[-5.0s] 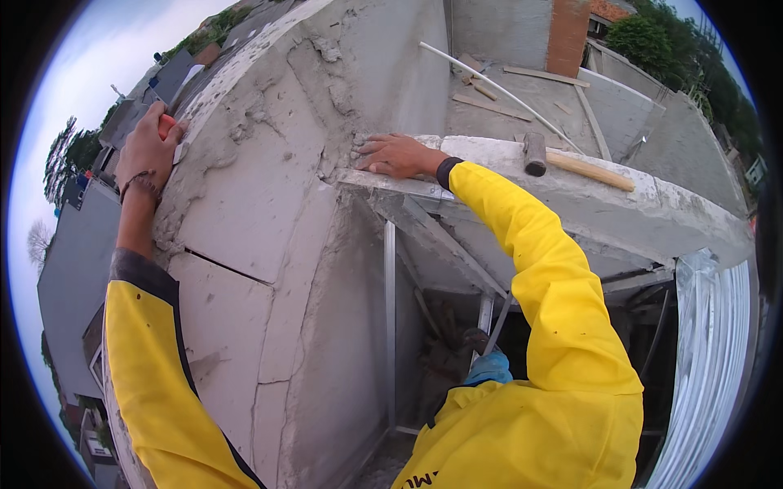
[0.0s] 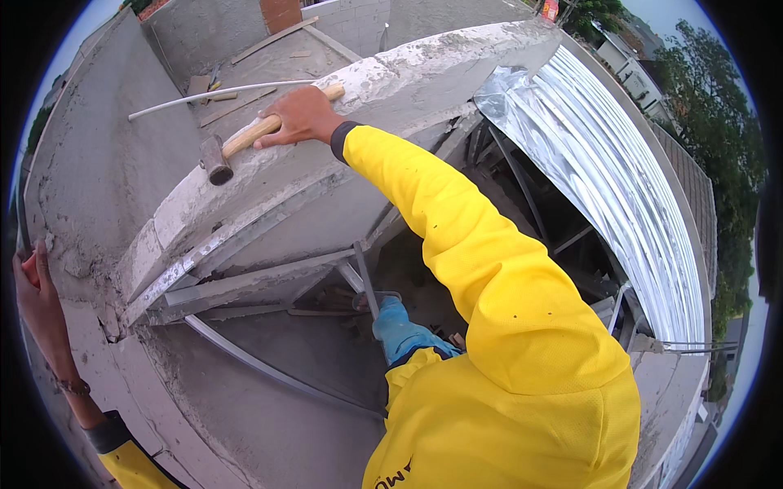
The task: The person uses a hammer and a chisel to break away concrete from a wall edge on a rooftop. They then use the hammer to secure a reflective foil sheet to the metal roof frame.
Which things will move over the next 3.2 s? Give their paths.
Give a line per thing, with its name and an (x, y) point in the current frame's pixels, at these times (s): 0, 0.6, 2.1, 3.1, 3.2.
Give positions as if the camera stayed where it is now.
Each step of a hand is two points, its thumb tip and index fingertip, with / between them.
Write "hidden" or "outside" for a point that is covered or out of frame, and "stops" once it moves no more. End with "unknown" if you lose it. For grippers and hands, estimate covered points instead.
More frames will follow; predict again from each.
hammer with wooden handle: (251, 136) (251, 135) (247, 136) (224, 161) (232, 148)
right hand: (260, 149)/(268, 116) (261, 149)/(273, 116) (262, 152)/(277, 114) (264, 131)/(281, 112) (262, 132)/(280, 111)

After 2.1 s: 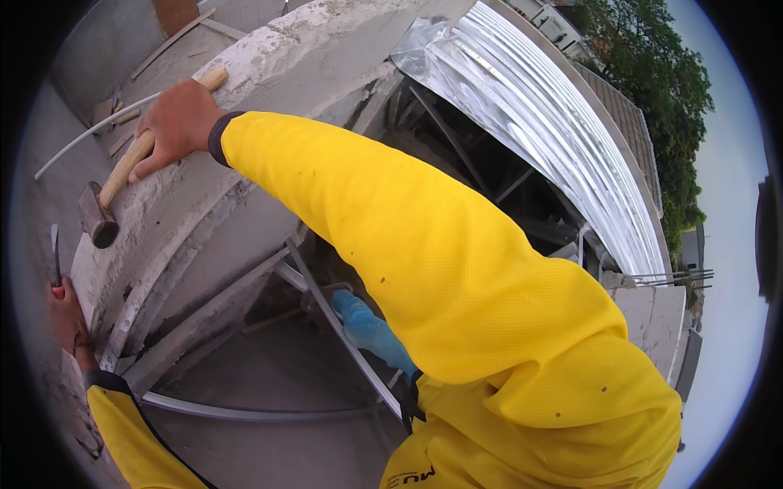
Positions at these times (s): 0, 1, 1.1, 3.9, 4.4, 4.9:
hammer with wooden handle: (122, 175) (106, 217) (110, 197) (112, 176) (131, 129) (512, 81)
right hand: (141, 190)/(152, 134) (136, 164)/(153, 130) (134, 165)/(152, 129) (133, 183)/(129, 148) (140, 138)/(147, 113) (517, 92)/(521, 94)

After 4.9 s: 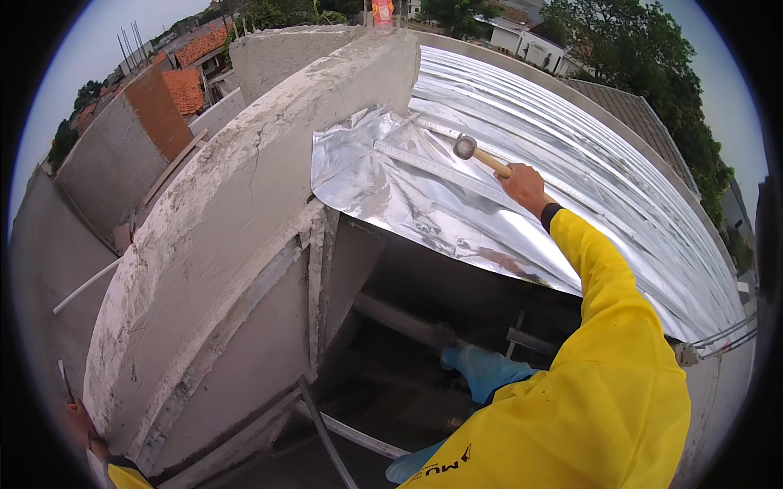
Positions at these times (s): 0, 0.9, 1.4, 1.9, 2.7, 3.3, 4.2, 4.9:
hammer with wooden handle: (487, 160) (499, 199) (498, 198) (499, 202) (503, 202) (499, 203) (504, 205) (508, 200)
chisel with orange handle: hidden (120, 225) (121, 228) (122, 216) (404, 139) (382, 134) (392, 185) (399, 179)
reflective foil sheet: (514, 202) (514, 202) (514, 202) (514, 202) (514, 202) (476, 135) (461, 183) (448, 173)
right hand: (497, 174)/(505, 173) (505, 203)/(510, 202) (505, 205)/(510, 202) (507, 209)/(511, 204) (510, 208)/(514, 206) (511, 210)/(514, 203) (513, 209)/(518, 204) (514, 203)/(522, 204)

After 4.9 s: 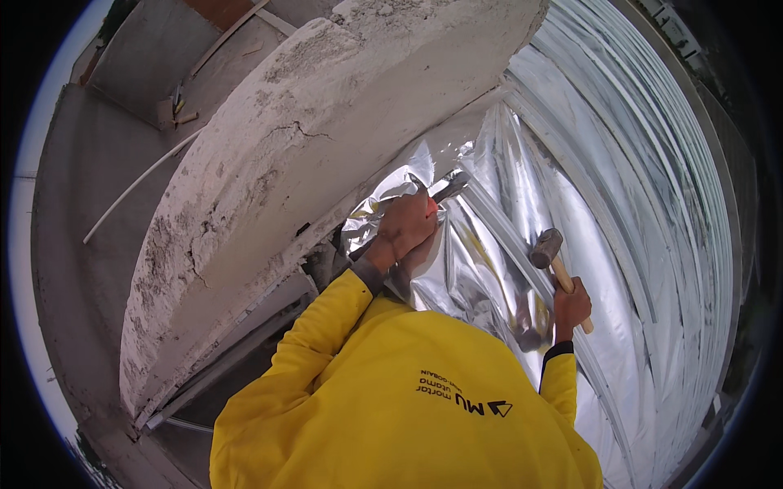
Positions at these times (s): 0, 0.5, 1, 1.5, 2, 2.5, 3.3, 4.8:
chisel with orange handle: (434, 200) (374, 229) (318, 301) (304, 302) (313, 304) (337, 265) (431, 147) (477, 122)
reflective foil sheet: (489, 251) (470, 243) (448, 229) (448, 229) (448, 229) (448, 229) (514, 242) (594, 231)
left hand: (432, 215)/(423, 206) (382, 240)/(353, 209) (321, 288)/(328, 301) (294, 289)/(308, 297) (290, 289)/(307, 289) (340, 255)/(356, 257) (435, 156)/(424, 125) (489, 107)/(485, 114)

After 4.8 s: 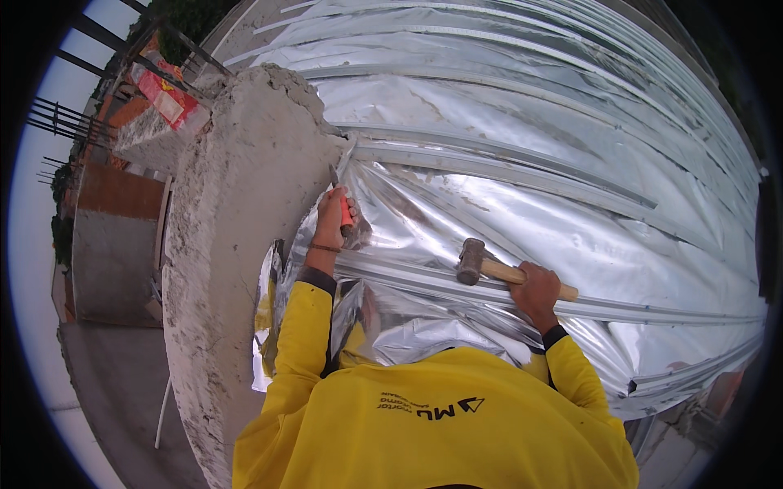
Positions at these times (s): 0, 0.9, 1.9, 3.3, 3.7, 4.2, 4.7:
hammer with wooden handle: (499, 271) (425, 229) (395, 209) (396, 219) (445, 197) (505, 192) (520, 171)
chisel with orange handle: (343, 205) (356, 176) (345, 177) (347, 182) (356, 172) (352, 159) (356, 156)
left hand: (341, 185)/(345, 192) (349, 160)/(351, 163) (342, 166)/(348, 174) (346, 169)/(349, 173) (353, 159)/(357, 163) (360, 145)/(360, 150) (364, 142)/(365, 147)
right hand: (514, 280)/(520, 271) (409, 240)/(420, 226) (403, 215)/(411, 217) (405, 231)/(406, 224) (414, 213)/(421, 216) (476, 192)/(457, 188) (497, 164)/(470, 173)

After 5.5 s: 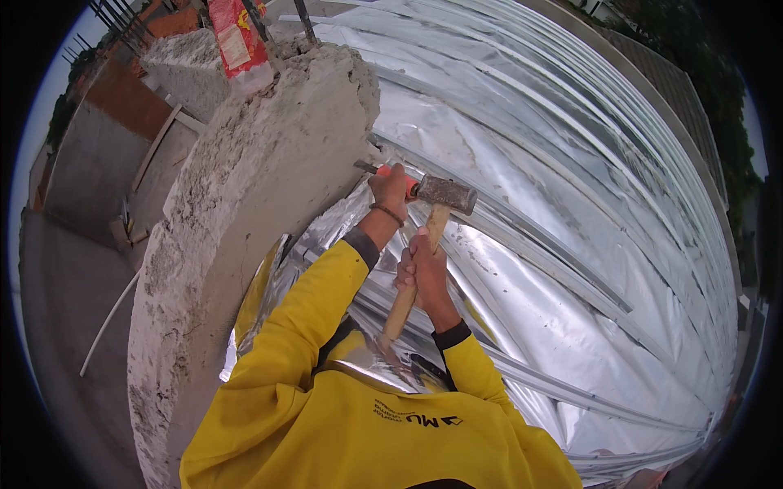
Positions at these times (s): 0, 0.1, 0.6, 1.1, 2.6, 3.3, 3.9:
hammer with wooden handle: (432, 235) (432, 238) (563, 286) (504, 238) (429, 229) (439, 238) (444, 226)
right hand: (443, 228)/(430, 248) (427, 233)/(419, 256) (546, 254)/(529, 258) (484, 228)/(477, 244) (423, 224)/(426, 235) (417, 238)/(422, 245) (422, 233)/(428, 241)

